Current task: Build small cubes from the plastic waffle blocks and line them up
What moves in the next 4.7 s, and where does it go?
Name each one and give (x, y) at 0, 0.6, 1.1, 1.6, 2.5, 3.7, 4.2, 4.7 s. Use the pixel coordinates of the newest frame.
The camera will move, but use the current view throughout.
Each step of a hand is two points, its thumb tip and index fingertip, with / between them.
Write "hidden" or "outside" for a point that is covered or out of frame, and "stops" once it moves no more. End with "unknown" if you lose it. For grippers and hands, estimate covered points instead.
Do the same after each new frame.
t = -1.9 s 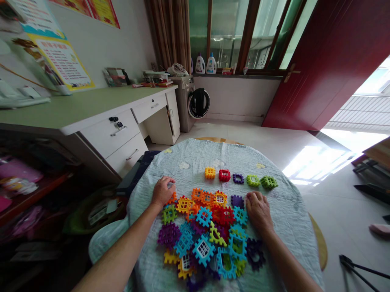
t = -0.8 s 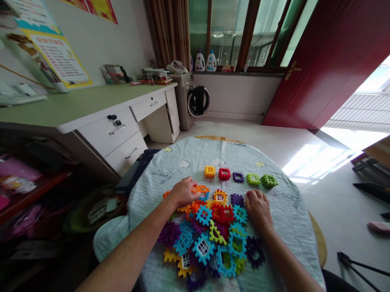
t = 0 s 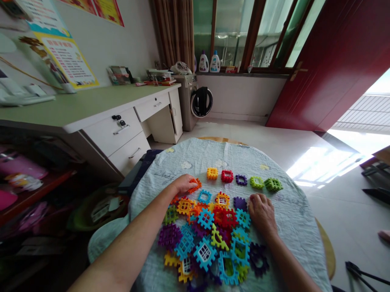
orange square waffle block: (195, 184) (194, 182) (197, 183) (192, 171) (188, 182) (198, 173) stops
left hand: (197, 186)/(194, 190) (183, 183)/(189, 180) (195, 188)/(198, 184) (192, 173)/(197, 168) (183, 185)/(193, 182) (195, 179)/(198, 173) stops

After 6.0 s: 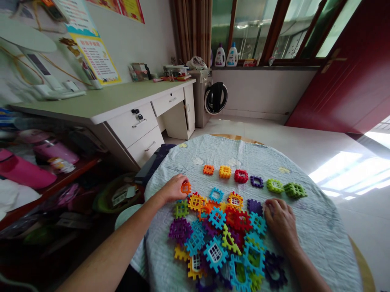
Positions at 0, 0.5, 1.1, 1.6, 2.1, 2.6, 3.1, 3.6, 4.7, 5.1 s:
orange square waffle block: (185, 187) (204, 169) (211, 169) stops
left hand: (184, 194)/(187, 186) (203, 175)/(207, 167) (208, 176)/(211, 169) (209, 176)/(213, 168) (198, 180)/(197, 170) (187, 191)/(187, 188) (184, 191)/(185, 189) (184, 192)/(185, 191) (178, 210)/(183, 204) (183, 214)/(184, 203)

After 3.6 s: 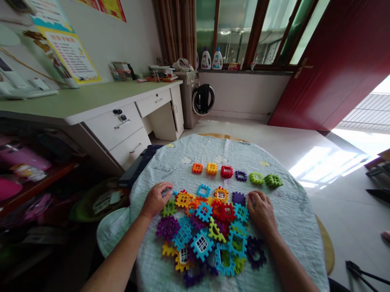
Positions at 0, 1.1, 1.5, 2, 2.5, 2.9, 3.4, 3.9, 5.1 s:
green square waffle block: (168, 208) (168, 208) (169, 208) (173, 201) (175, 198) (199, 205) (215, 205) (280, 193) (273, 178)
left hand: (172, 191)/(173, 189) (166, 209)/(170, 202) (171, 212)/(171, 201) (171, 204)/(176, 196) (175, 197)/(179, 190) (200, 200)/(201, 196) (216, 200)/(215, 195) (171, 181)/(171, 179) (171, 186)/(172, 184)
right hand: (249, 198)/(248, 195) (249, 199)/(249, 196) (249, 198)/(249, 196) (250, 199)/(249, 196) (249, 199)/(249, 196) (250, 197)/(247, 194) (216, 213)/(209, 200) (279, 198)/(274, 184) (261, 191)/(257, 186)

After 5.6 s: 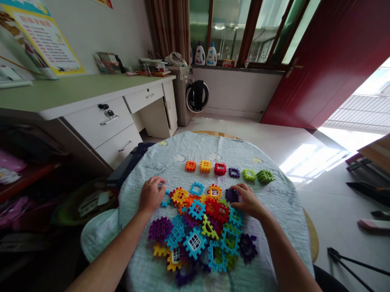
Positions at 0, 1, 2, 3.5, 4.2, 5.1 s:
purple square waffle block: (232, 195) (234, 169) stops
red square waffle block: (221, 213) (221, 213) (222, 215) (238, 194) stops
red square waffle block: (211, 206) (211, 206) (211, 206) (221, 212) (238, 192) (239, 193)
right hand: (234, 204)/(230, 188) (237, 176)/(233, 168) (226, 213)/(226, 205) (217, 220)/(218, 208) (236, 196)/(236, 188) (237, 199)/(238, 188)

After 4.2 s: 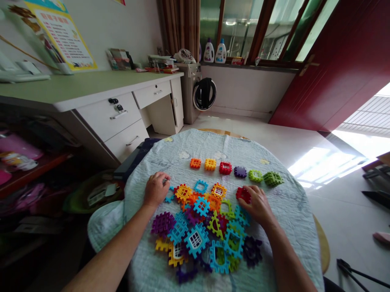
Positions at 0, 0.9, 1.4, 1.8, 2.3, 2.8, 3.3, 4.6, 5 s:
red square waffle block: (243, 195) (244, 197) (235, 170) (226, 165) stops
red square waffle block: (243, 193) (244, 194) (235, 168) (226, 163) stops
light blue lattice waffle block: (202, 206) (202, 206) (202, 206) (202, 206) (202, 206) (202, 206) (202, 206) (205, 201) (205, 192)
left hand: (166, 181)/(169, 180) (167, 181)/(169, 180) (166, 181)/(170, 180) (166, 181)/(169, 180) (166, 181)/(169, 180) (166, 181)/(169, 180) (169, 178)/(170, 179) (192, 272)/(206, 222) (194, 232)/(200, 211)
right hand: (241, 197)/(241, 188) (241, 200)/(242, 189) (232, 175)/(231, 166) (226, 170)/(224, 161) (225, 171)/(224, 161) (234, 176)/(236, 163) (245, 200)/(244, 196) (240, 216)/(240, 200) (222, 248)/(216, 211)

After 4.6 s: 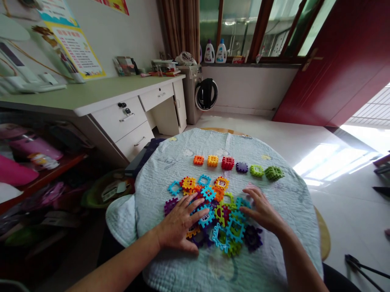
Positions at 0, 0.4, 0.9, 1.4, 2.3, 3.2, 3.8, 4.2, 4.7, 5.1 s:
light blue square waffle block: (175, 188) (175, 188) (175, 188) (174, 186) (172, 180) (172, 179) (174, 180) (181, 162) (188, 159) (188, 159)
light blue lattice waffle block: (208, 193) (208, 185) (208, 185) (208, 185) (208, 184) (172, 176) (174, 178) (181, 161) (188, 157) (188, 157)
left hand: (197, 254)/(209, 212) (198, 220)/(204, 202) (174, 210)/(189, 198) (176, 190)/(175, 184) (211, 191)/(208, 182) (171, 182)/(170, 172) (172, 184)/(172, 175) (179, 169)/(182, 159) (183, 164)/(191, 158) (183, 163)/(191, 157)
right hand: (242, 207)/(241, 192) (224, 235)/(218, 202) (235, 200)/(233, 197) (239, 198)/(237, 195) stops

